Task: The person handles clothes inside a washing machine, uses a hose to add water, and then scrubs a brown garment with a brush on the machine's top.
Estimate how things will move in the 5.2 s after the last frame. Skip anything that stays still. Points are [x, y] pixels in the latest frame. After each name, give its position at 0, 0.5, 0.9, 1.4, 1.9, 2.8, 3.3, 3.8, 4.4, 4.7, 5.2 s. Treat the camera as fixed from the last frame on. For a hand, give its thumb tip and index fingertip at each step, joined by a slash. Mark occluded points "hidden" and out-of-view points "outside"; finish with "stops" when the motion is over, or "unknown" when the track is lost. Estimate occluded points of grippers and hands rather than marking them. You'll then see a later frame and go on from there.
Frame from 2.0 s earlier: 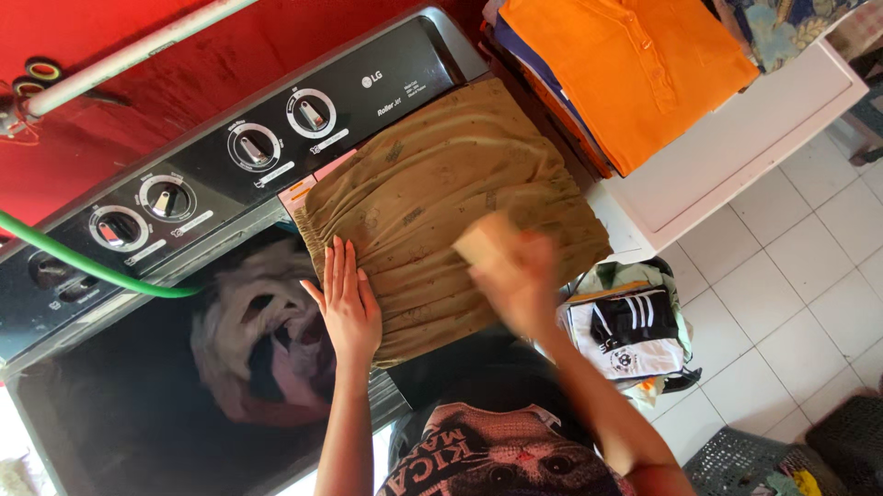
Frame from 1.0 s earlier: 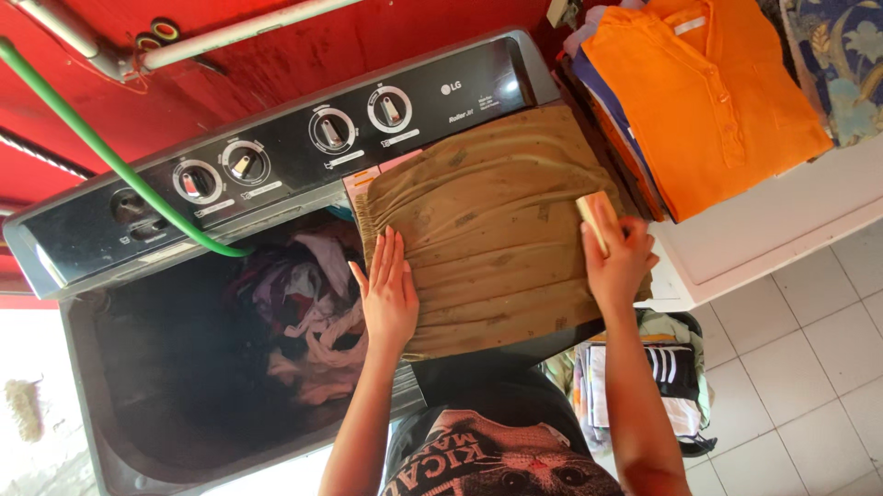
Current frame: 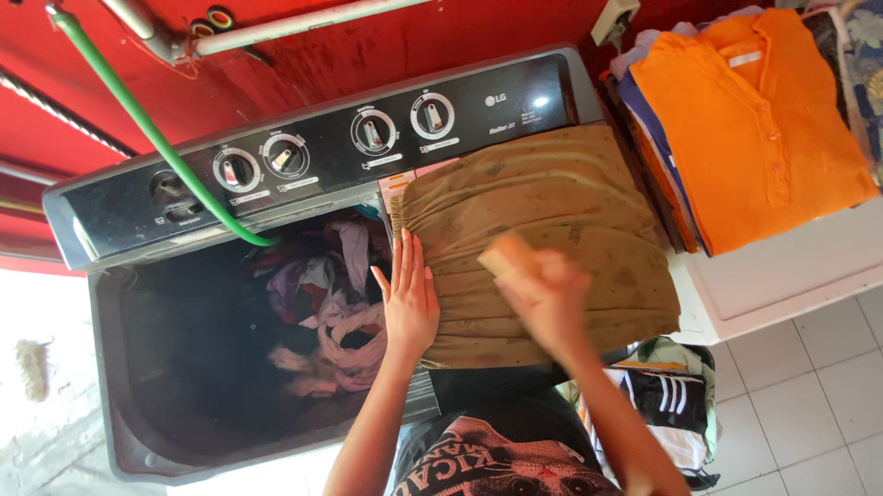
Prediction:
brown garment: [531, 248] [533, 244] [524, 247] [518, 246] [530, 249] [537, 283] [536, 289] stops
wooden scrub brush: [513, 265] [474, 273] [605, 222] [643, 215] [537, 229] [481, 268] [467, 262] [527, 192] [517, 186] [526, 192] [458, 243]
right hand: [509, 282]/[523, 269] [477, 292]/[475, 272] [575, 233]/[593, 216] [616, 214]/[634, 196] [521, 253]/[524, 226] [476, 296]/[475, 279] [466, 280]/[468, 262] [518, 206]/[536, 196] [511, 202]/[531, 190] [517, 202]/[529, 199] [458, 267]/[454, 252]

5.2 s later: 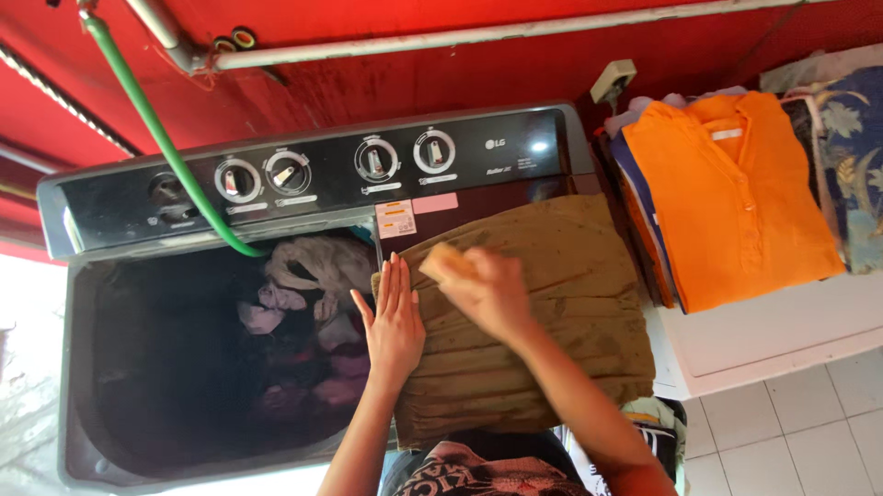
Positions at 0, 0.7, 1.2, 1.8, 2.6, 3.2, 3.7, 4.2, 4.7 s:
wooden scrub brush: [450, 267] [485, 242] [453, 270] [465, 267] [523, 254] [500, 271] [468, 301] [498, 273] [561, 253]
right hand: [447, 291]/[445, 276] [479, 261]/[486, 250] [450, 284]/[449, 266] [480, 265]/[488, 255] [512, 275]/[519, 254] [494, 299]/[499, 293] [469, 323]/[467, 304] [488, 302]/[496, 296] [546, 276]/[553, 260]

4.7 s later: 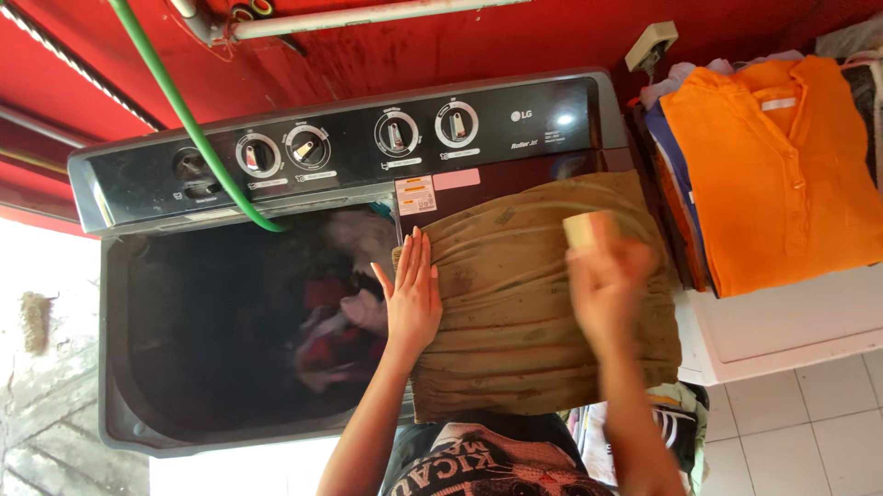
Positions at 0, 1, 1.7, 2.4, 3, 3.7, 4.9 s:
brown garment: [541, 298] [530, 298] [520, 282] [531, 309] [533, 308] [540, 345] [704, 462]
wooden scrub brush: [592, 240] [638, 268] [665, 336] [643, 351] [671, 282] [590, 308] outside
left hand: [432, 271]/[422, 236] [430, 261]/[425, 227] [463, 239]/[463, 207] [515, 313]/[500, 263] [508, 293]/[496, 251] [491, 335]/[494, 318] outside/[660, 419]
right hand: [574, 263]/[582, 246] [618, 275]/[644, 263] [650, 337]/[678, 320] [634, 355]/[665, 337] [641, 290]/[660, 277] [577, 321]/[608, 292] outside

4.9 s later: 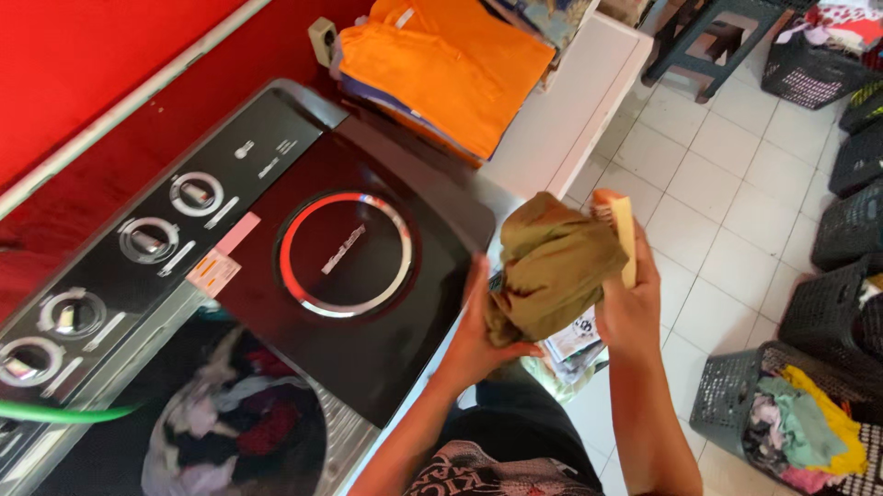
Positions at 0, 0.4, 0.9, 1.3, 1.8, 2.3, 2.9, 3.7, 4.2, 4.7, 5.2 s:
brown garment: [552, 265] [624, 188] [573, 161] [584, 154] [574, 144] stops
wooden scrub brush: [618, 237] [753, 117] [599, 123] [588, 140] [572, 135] stops
washer timer knob with red mark: [28, 364] [28, 364] [28, 364] [28, 364] [28, 364] [28, 364] [28, 364] [28, 364] [28, 364] [32, 392] outside
left hand: [531, 350]/[476, 265] [593, 226]/[576, 185] [576, 206]/[565, 167] [581, 196]/[565, 172] [571, 179]/[548, 155] [544, 179]/[529, 135] [393, 348]/[351, 342] outside outside [87, 472]/[20, 469] [207, 468]/[159, 443]
right hand: [596, 245]/[610, 202] [724, 124]/[740, 96] [596, 133]/[609, 101] [582, 156]/[593, 119] [565, 146]/[572, 116] [535, 154]/[553, 107] [407, 296]/[385, 272] [242, 435]/[215, 409] [23, 451]/outside [13, 422]/outside [237, 421]/[227, 390]

